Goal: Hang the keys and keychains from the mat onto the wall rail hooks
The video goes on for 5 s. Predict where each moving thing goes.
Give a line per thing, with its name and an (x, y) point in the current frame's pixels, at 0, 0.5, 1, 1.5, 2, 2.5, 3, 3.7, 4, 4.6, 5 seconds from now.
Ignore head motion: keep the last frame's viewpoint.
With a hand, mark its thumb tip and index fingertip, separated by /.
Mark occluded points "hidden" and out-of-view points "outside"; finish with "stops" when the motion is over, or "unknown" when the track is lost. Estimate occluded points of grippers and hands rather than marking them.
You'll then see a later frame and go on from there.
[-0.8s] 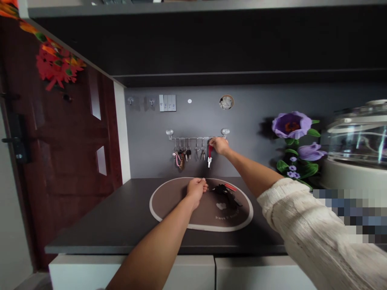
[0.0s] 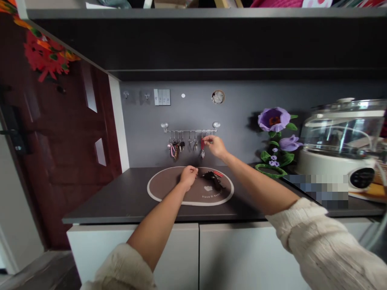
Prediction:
black keys with brown fob: (213, 180) (211, 179) (208, 178) (204, 176) (204, 177) (206, 175) (208, 169) (209, 150) stops
left hand: (198, 169)/(197, 171) (204, 179)/(203, 175) (200, 174)/(201, 175) (199, 168)/(201, 170) (199, 165)/(200, 167) (196, 162)/(197, 166) (196, 166)/(197, 171) (198, 169)/(199, 173) stops
right hand: (206, 142)/(203, 140) (211, 168)/(208, 166) (208, 171)/(205, 169) (205, 171)/(203, 170) (202, 171)/(203, 171) (205, 168)/(206, 168) (210, 161)/(211, 162) (210, 142)/(211, 142) (209, 139)/(209, 139) (208, 141)/(209, 141) (208, 143)/(209, 143)

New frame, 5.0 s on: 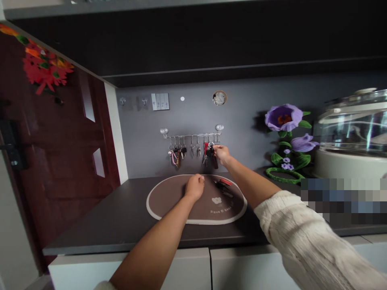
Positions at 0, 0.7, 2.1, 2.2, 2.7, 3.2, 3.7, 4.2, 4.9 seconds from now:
key ring with dark keys: (223, 188) (223, 188) (217, 185) (216, 184) (215, 184) (218, 184) (223, 177) (225, 162) (219, 148)
right hand: (212, 148)/(212, 148) (216, 162)/(215, 162) (215, 183)/(214, 182) (215, 182)/(214, 182) (213, 178)/(212, 179) (215, 172)/(216, 174) (223, 163)/(219, 166) (224, 151)/(223, 155) (220, 138)/(219, 141)

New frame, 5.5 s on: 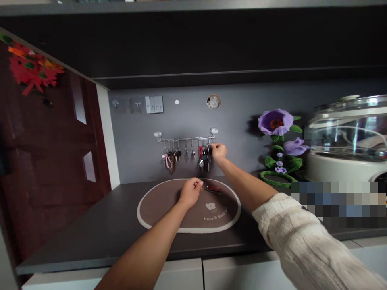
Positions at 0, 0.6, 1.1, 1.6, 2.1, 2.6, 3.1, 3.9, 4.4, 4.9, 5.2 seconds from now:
small keychain with thin red tag: (213, 190) (213, 190) (213, 190) (210, 187) (209, 188) (208, 186) (211, 181) (215, 169) (219, 151) stops
right hand: (212, 144)/(210, 146) (213, 149)/(211, 150) (210, 173)/(209, 174) (209, 188)/(207, 188) (208, 188)/(208, 189) (208, 183)/(209, 184) (210, 176)/(211, 178) (214, 163)/(215, 166) (217, 145)/(218, 149) stops

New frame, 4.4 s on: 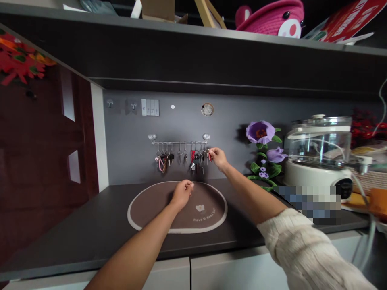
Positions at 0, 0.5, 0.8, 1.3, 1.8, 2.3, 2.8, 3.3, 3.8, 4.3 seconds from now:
key bunch with pink loop: (162, 163) (162, 163) (162, 163) (162, 163) (162, 163) (162, 163) (162, 163) (162, 163) (164, 157) (168, 157)
left hand: (194, 184)/(194, 187) (194, 184)/(194, 186) (194, 183)/(193, 186) (193, 183)/(193, 186) (190, 183)/(188, 181) (185, 194)/(168, 165) (178, 223)/(162, 182) (164, 180)/(149, 168) (176, 158)/(159, 154) (179, 154)/(162, 154)

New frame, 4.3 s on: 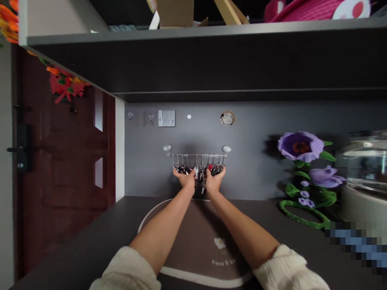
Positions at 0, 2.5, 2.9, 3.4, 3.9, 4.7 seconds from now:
keys with red strap: (210, 168) (203, 233) stops
black keys with brown fob: (214, 171) (216, 230) stops
key bunch with pink loop: (182, 171) (171, 215) (164, 222) stops
black-headed key on ring: (189, 171) (178, 217) stops
silver keys on ring: (203, 174) (200, 165) (188, 191) (185, 227) stops
left hand: (194, 168)/(177, 168) (185, 220)/(180, 204) (175, 197)/(173, 203) (172, 192)/(170, 200) (163, 171)/(161, 201) (169, 188)/(166, 194)
right hand: (209, 169)/(225, 166) (202, 162)/(203, 163) (188, 190)/(192, 198) (193, 196)/(198, 200) (229, 173)/(228, 202) (194, 192)/(193, 199)

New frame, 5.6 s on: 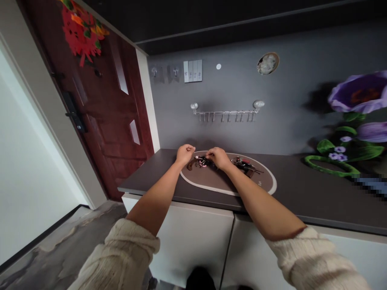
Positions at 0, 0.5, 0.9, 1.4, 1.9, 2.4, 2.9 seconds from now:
black-headed key on ring: (208, 161) (207, 159) (205, 152) (206, 147) (204, 145) (200, 149) (201, 149)
left hand: (195, 148)/(195, 150) (195, 148)/(195, 151) (196, 147)/(196, 149) (203, 151)/(203, 151) (202, 149)/(203, 150) (198, 145)/(200, 148) (200, 146)/(201, 147)
right hand: (207, 156)/(205, 157) (207, 157)/(205, 158) (208, 152)/(207, 153) (208, 146)/(208, 147) (207, 146)/(206, 147) stops

